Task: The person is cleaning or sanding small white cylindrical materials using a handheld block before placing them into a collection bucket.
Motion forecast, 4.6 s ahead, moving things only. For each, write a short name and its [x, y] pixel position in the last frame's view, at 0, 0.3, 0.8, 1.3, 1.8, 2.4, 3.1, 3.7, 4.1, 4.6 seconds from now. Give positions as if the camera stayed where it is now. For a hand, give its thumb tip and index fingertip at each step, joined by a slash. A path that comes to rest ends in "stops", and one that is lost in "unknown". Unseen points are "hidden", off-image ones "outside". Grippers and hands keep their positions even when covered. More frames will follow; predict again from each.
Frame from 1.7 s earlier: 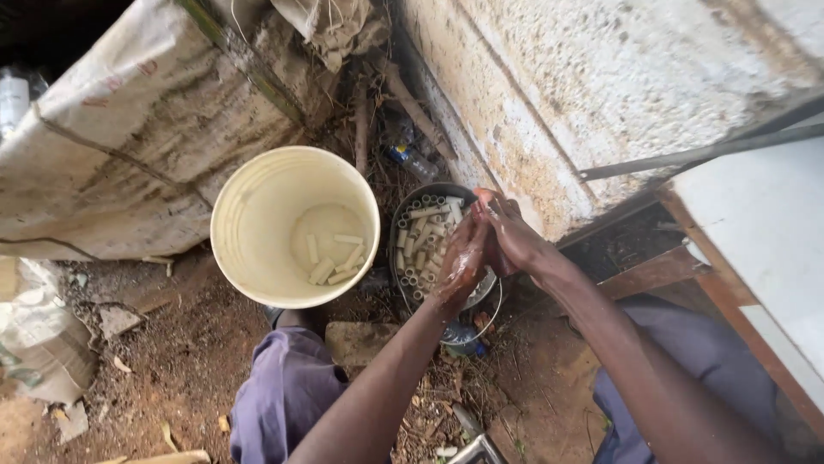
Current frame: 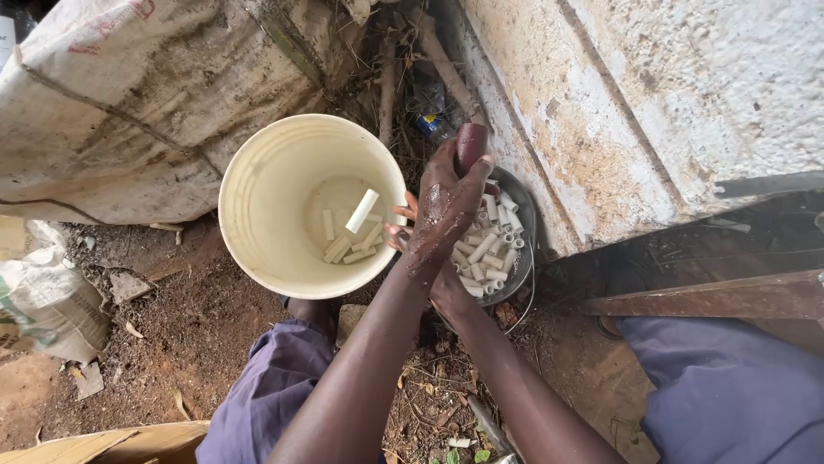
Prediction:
reddish-brown sanding block: [471, 147] [501, 184] [492, 222] [489, 236] [486, 250] stops
short white tube: [362, 210] [373, 238] stops
white tube with dark marks: hidden hidden hidden hidden hidden [507, 226] [482, 184] [462, 182] [457, 184] [466, 199]
dark hacksaw blade: [772, 184] [772, 184] [772, 184] [772, 184] [772, 184] [772, 184] [767, 199] [533, 239] hidden hidden
left hand: [487, 153]/[478, 150] [494, 201]/[484, 190] [503, 300]/[487, 293] [491, 309]/[476, 298] [469, 286]/[462, 289] [498, 206]/[503, 201] [488, 171]/[492, 170] [466, 169]/[479, 181] [456, 170]/[467, 163] [463, 181]/[479, 177]
right hand: [489, 223]/[477, 219] [504, 224]/[492, 218] [474, 243]/[486, 227] [459, 232]/[456, 201] [468, 239]/[462, 230] [505, 230]/[514, 209] [643, 196]/[587, 175] [514, 257]/[501, 252] [494, 253]/[501, 250] [473, 221]/[475, 233]

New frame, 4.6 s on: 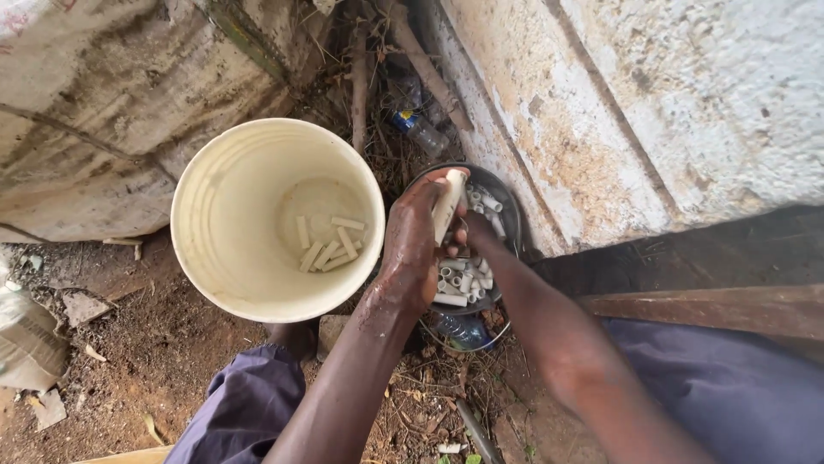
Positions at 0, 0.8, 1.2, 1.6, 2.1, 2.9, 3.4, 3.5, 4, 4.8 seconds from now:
white tube with dark marks: [447, 205] [497, 215] [464, 177] [463, 168] [469, 171] [469, 176] [473, 177] [476, 177] stops
dark hacksaw blade: hidden [545, 207] [505, 183] [484, 174] [494, 177] [486, 174] [488, 175] [491, 174] [485, 178] [489, 170]
left hand: [443, 186]/[461, 179] [498, 184]/[511, 197] [461, 141]/[477, 132] [457, 127]/[479, 114] [464, 133]/[483, 120] [465, 139]/[483, 128] [473, 136]/[489, 123] [473, 136]/[490, 123] [473, 139]/[489, 128] [483, 138]/[501, 131]
right hand: [455, 220]/[458, 232] [541, 183]/[527, 194] [516, 195]/[496, 175] [507, 196]/[489, 199] [504, 184]/[493, 198] [500, 192]/[489, 198] [510, 188]/[496, 195] [509, 186]/[495, 195] [500, 195]/[490, 206] [503, 185]/[494, 196]

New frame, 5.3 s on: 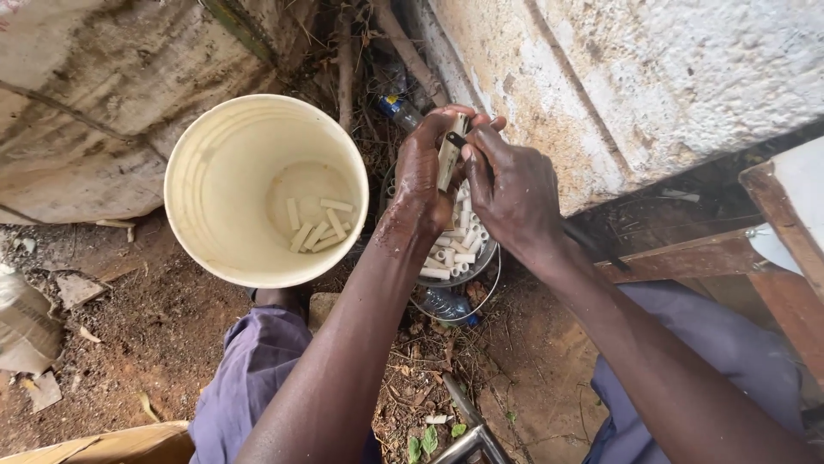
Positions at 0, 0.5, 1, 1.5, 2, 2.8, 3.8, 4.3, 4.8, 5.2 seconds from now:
white tube with dark marks: [451, 152] [443, 150] [437, 152] [438, 150] [446, 151] [441, 160] [448, 140] [425, 123] [444, 126] [446, 129]
dark hacksaw blade: [458, 142] [449, 156] [439, 169] [441, 165] [456, 140] [441, 173] [489, 228] [515, 258] [456, 149] [449, 157]
left hand: [455, 113]/[472, 110] [451, 115]/[471, 106] [436, 117]/[455, 108] [437, 116]/[456, 106] [443, 115]/[463, 106] [437, 115]/[461, 107] [435, 117]/[443, 123] [407, 93]/[433, 87] [438, 107]/[467, 82] [444, 112]/[467, 87]
right hand: [467, 150]/[463, 164] [463, 156]/[457, 171] [454, 170]/[447, 182] [455, 170]/[445, 186] [462, 167]/[455, 183] [458, 179]/[451, 189] [478, 138]/[478, 134] [494, 128]/[474, 164] [455, 161]/[441, 139] [452, 163]/[446, 178]

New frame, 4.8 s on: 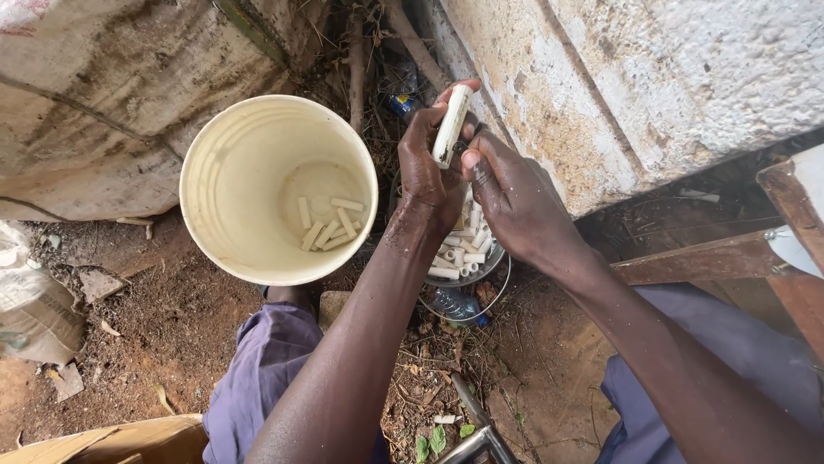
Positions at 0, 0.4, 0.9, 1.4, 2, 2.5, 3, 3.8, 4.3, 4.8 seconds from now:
white tube with dark marks: [451, 125] [452, 128] [439, 141] [439, 131] [440, 130] [434, 136] [444, 122] [448, 118] [442, 117] [448, 113]
dark hacksaw blade: [462, 148] [455, 156] [439, 175] [441, 162] [439, 166] [440, 162] [442, 158] [447, 150] [444, 153] [450, 145]
left hand: [445, 106]/[474, 80] [450, 110]/[474, 85] [432, 134]/[457, 101] [435, 124]/[461, 89] [433, 123]/[459, 94] [428, 133]/[453, 102] [438, 116]/[464, 89] [441, 110]/[468, 82] [434, 113]/[460, 85] [441, 107]/[468, 80]
right hand: [461, 160]/[447, 137] [457, 161]/[452, 177] [443, 173]/[444, 204] [441, 168]/[429, 169] [442, 173]/[429, 168] [436, 184]/[429, 193] [445, 164]/[423, 165] [449, 160]/[438, 168] [446, 163]/[428, 153] [451, 155]/[440, 165]

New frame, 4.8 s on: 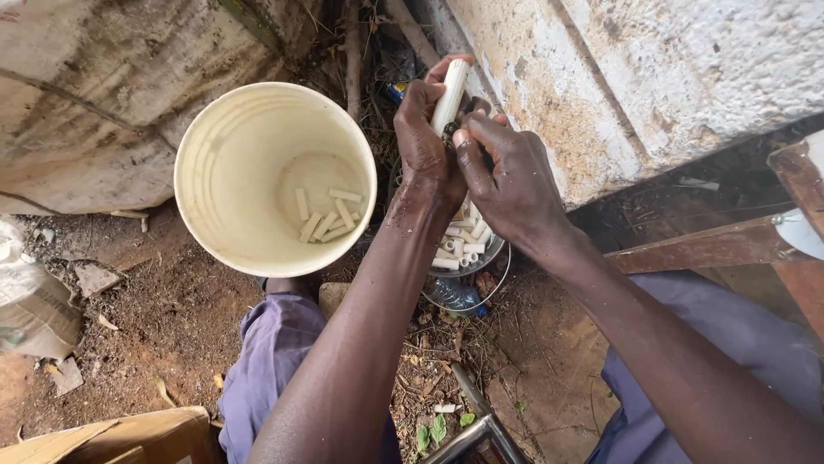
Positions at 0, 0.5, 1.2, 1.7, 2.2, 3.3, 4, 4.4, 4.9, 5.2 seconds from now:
white tube with dark marks: [449, 98] [441, 98] [445, 101] [440, 100] [446, 102] [452, 101] [449, 132] stops
dark hacksaw blade: [452, 130] [439, 141] [450, 130] [446, 138] [441, 145] [447, 141] [478, 103] [471, 113] [476, 111] [479, 109]
left hand: [442, 92]/[469, 64] [435, 94]/[460, 64] [440, 100]/[469, 57] [435, 99]/[462, 60] [437, 93]/[469, 64] [444, 87]/[472, 61] [435, 116]/[469, 83] [423, 124]/[464, 93] [418, 122]/[464, 89] [423, 117]/[472, 94]
right hand: [454, 140]/[442, 152] [448, 150]/[436, 160] [452, 142]/[446, 115] [448, 151]/[438, 143] [449, 152]/[438, 160] [458, 148]/[453, 166] [492, 106]/[481, 143] [478, 122]/[471, 157] [486, 119]/[476, 152] [489, 120]/[482, 155]

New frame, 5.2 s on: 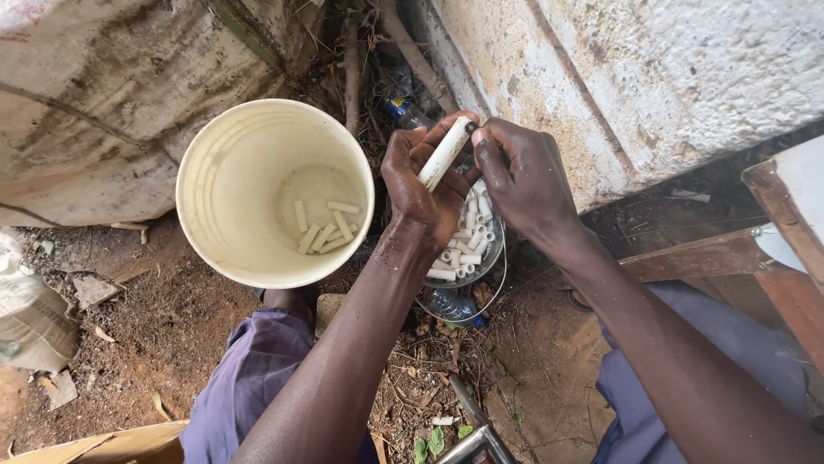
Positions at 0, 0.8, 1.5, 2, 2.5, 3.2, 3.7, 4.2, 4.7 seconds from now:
dark hacksaw blade: [472, 128] [454, 146] [468, 134] [463, 130] [459, 220] [456, 283] [446, 283] [477, 269] [465, 286]
left hand: [418, 135]/[466, 114] [415, 133]/[465, 106] [421, 131]/[471, 111] [412, 132]/[461, 105] [410, 135]/[458, 110] [411, 205]/[430, 214] [433, 219]/[431, 217] [420, 214]/[431, 217] [434, 217]/[432, 217]
right hand: [482, 138]/[475, 171] [467, 151]/[465, 185] [477, 142]/[469, 176] [471, 143]/[462, 176] [472, 149]/[467, 182] [472, 211]/[462, 213] [459, 209]/[458, 211] [442, 211]/[432, 226] [461, 211]/[458, 212]

